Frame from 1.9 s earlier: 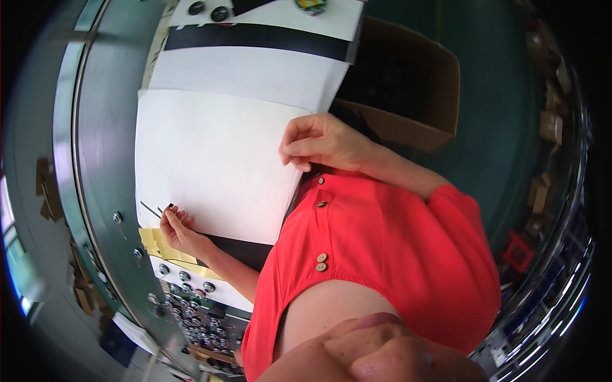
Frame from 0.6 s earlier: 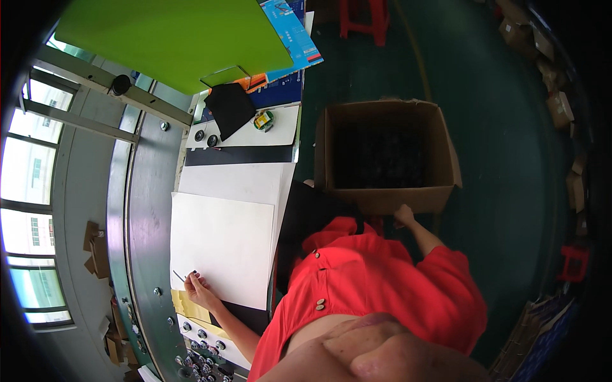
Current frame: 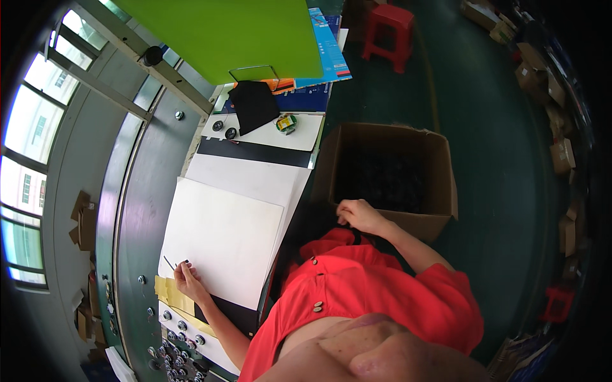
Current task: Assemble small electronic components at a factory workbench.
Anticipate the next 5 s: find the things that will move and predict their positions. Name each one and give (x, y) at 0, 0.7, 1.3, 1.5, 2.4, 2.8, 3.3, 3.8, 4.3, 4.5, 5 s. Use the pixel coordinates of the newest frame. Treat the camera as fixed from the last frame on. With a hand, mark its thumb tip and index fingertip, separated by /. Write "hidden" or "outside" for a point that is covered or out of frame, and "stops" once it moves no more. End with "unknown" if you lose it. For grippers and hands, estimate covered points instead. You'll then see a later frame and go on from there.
small black foam pad: (186, 261) (187, 264) (188, 267) (190, 270) (192, 262) (174, 217) hidden hidden hidden hidden hidden
left hand: (182, 265)/(185, 265) (183, 269)/(186, 268) (185, 272)/(188, 271) (187, 274)/(190, 273) (189, 265)/(192, 264) (171, 218)/(175, 218) (170, 162)/(171, 164) (167, 148)/(167, 148) (166, 154)/(167, 153) (165, 156)/(165, 156) (164, 162)/(164, 162)
right hand: (342, 212)/(339, 215) (237, 234)/(241, 233) (234, 234)/(233, 236) (237, 237)/(236, 239) (234, 227)/(231, 229) (215, 230)/(212, 232) (214, 233)/(210, 236) (218, 238)/(213, 240) stops

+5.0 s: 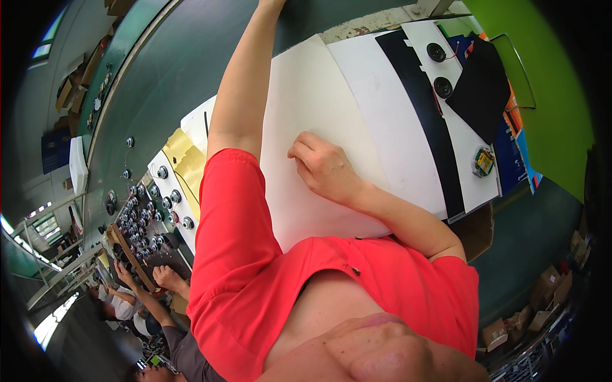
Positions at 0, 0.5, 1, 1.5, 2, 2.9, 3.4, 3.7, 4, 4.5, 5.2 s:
small black foam pad: hidden hidden hidden hidden hidden (229, 136) outside hidden hidden hidden hidden
left hand: outside outside (238, 25)/(240, 28) (213, 194)/(211, 188) (218, 189)/(215, 187) (224, 140)/(223, 137) outside outside outside/(334, 2) outside/(320, 2) (208, 180)/(207, 174)
right hand: (304, 160)/(296, 158) (306, 156)/(300, 155) (304, 154)/(298, 152) (301, 147)/(300, 147) (302, 146)/(303, 147) (270, 214)/(250, 203) (276, 169)/(258, 158) (279, 169)/(259, 158) (279, 169)/(259, 157) (280, 171)/(261, 161) (284, 159)/(271, 156)

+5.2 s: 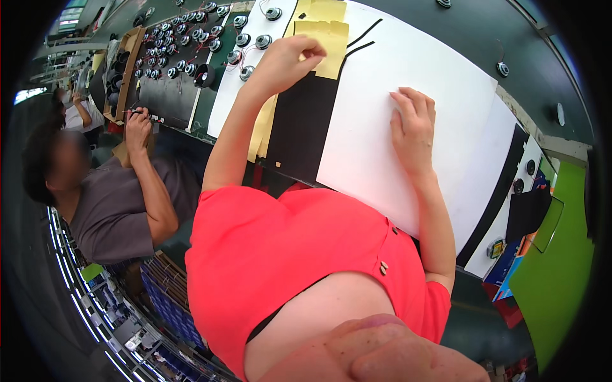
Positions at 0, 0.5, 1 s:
left hand: (320, 60)/(321, 55) (317, 74)/(317, 72) (319, 73)/(315, 71)
right hand: (402, 112)/(396, 100) (414, 117)/(407, 112) (411, 112)/(405, 107)

